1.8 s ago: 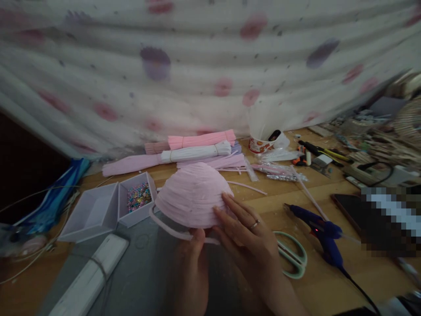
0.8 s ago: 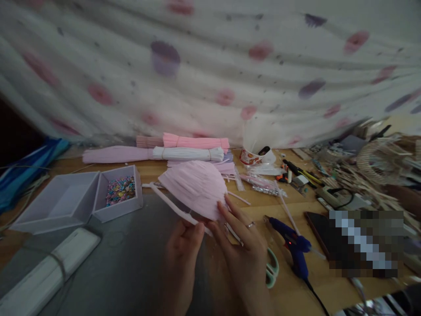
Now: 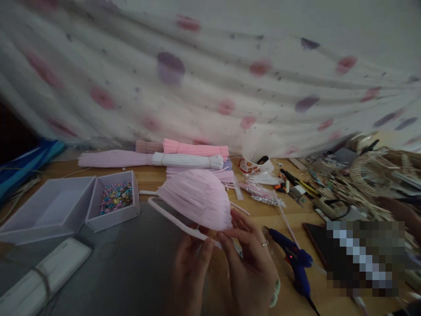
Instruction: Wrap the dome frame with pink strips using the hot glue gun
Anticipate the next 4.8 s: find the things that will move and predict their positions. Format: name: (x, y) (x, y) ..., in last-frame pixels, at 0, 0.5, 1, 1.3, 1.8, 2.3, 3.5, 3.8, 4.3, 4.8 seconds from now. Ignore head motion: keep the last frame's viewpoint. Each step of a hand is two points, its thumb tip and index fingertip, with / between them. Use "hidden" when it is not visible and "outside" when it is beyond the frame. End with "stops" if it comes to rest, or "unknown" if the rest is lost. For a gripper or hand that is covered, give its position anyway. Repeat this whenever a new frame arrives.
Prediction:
left hand: (212, 232)/(204, 220) (213, 234)/(205, 223) (211, 236)/(203, 229) (209, 238)/(204, 231) (207, 239)/(197, 228) (208, 240)/(206, 230) (202, 239)/(196, 233) (182, 243)/(178, 247) (162, 247)/(165, 246) (186, 281)/(199, 258)
right hand: (223, 233)/(222, 234) (223, 234)/(222, 234) (221, 233)/(221, 236) (221, 234)/(222, 240) (222, 235)/(227, 233) (217, 233)/(223, 226) (215, 247)/(214, 244) (217, 240)/(215, 239) (209, 243)/(208, 241) (200, 263)/(197, 263)

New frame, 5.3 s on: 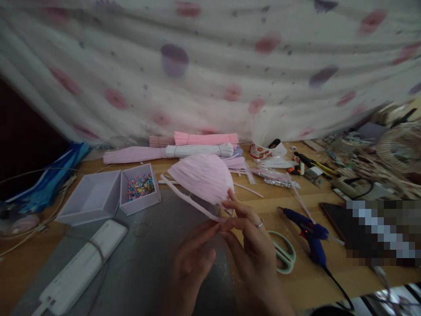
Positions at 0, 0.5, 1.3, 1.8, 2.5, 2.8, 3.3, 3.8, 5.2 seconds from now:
pink pipe-cleaner dome frame: (202, 182) (196, 184) (186, 189) (200, 181) (208, 179) (208, 181) (206, 180) (207, 180) (211, 180)
left hand: (214, 247)/(217, 228) (211, 236)/(211, 227) (154, 234)/(168, 248) unknown
right hand: (223, 228)/(221, 232) (222, 233)/(211, 234) (215, 221)/(212, 223) (229, 215)/(227, 214) (236, 213)/(232, 214) (235, 214)/(231, 215) (232, 216)/(229, 217) (235, 214)/(231, 214) (236, 217)/(232, 216)

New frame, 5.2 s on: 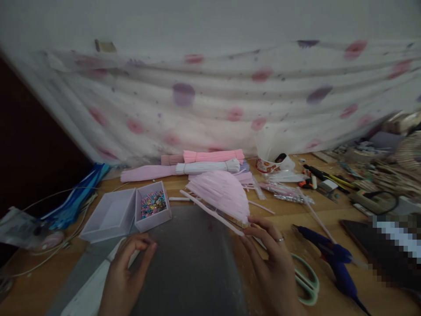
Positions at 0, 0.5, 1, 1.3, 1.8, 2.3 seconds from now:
pink pipe-cleaner dome frame: (219, 197) (219, 197) (217, 197) (214, 198) (205, 207) (203, 207)
left hand: (153, 245)/(149, 255) (158, 239)/(153, 226) (158, 240)/(145, 221) (199, 238)/(199, 233) (205, 230)/(203, 229) (206, 229)/(198, 232)
right hand: (246, 235)/(242, 234) (246, 235)/(242, 233) (243, 234)/(239, 233) (240, 239)/(236, 237) (231, 250)/(224, 250) (220, 238)/(222, 230)

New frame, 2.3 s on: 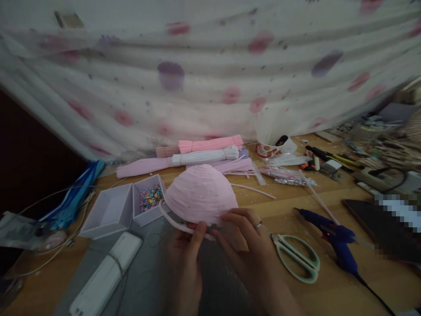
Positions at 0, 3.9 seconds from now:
pink pipe-cleaner dome frame: (199, 198) (231, 172)
left hand: (203, 221)/(196, 224) (219, 189)/(222, 178)
right hand: (218, 229)/(220, 222) (247, 194)/(250, 176)

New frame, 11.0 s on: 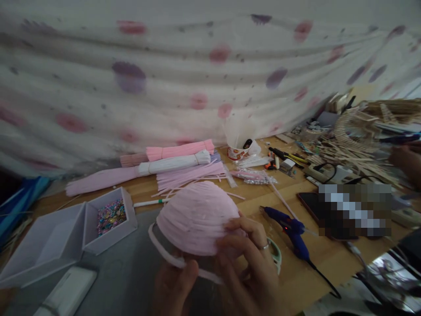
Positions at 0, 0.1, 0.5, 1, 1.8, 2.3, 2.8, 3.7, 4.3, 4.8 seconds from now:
right hand: (226, 251)/(220, 248) (226, 251)/(218, 247) (223, 249)/(215, 245) (223, 252)/(215, 248) (227, 252)/(213, 249) (222, 256)/(214, 250) (218, 253)/(214, 250) (213, 256)/(208, 252) (212, 261)/(207, 253) (214, 261)/(208, 255)

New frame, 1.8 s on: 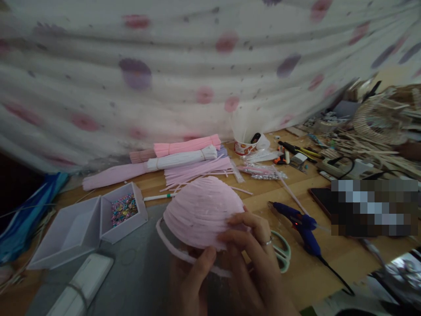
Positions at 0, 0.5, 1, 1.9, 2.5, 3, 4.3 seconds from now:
pink pipe-cleaner dome frame: (203, 216) (203, 217) (204, 217) (200, 218) (200, 218) (200, 220) (194, 222)
left hand: (215, 243)/(209, 225) (214, 242)/(208, 239) (216, 243)/(207, 236) (209, 240)/(207, 236) (210, 238)/(212, 234) (213, 240)/(210, 233) (200, 243)/(197, 237)
right hand: (235, 245)/(221, 242) (230, 249)/(222, 243) (226, 245)/(223, 242) (222, 248)/(217, 244) (220, 253)/(216, 245) (222, 253)/(217, 247) (226, 241)/(207, 244)

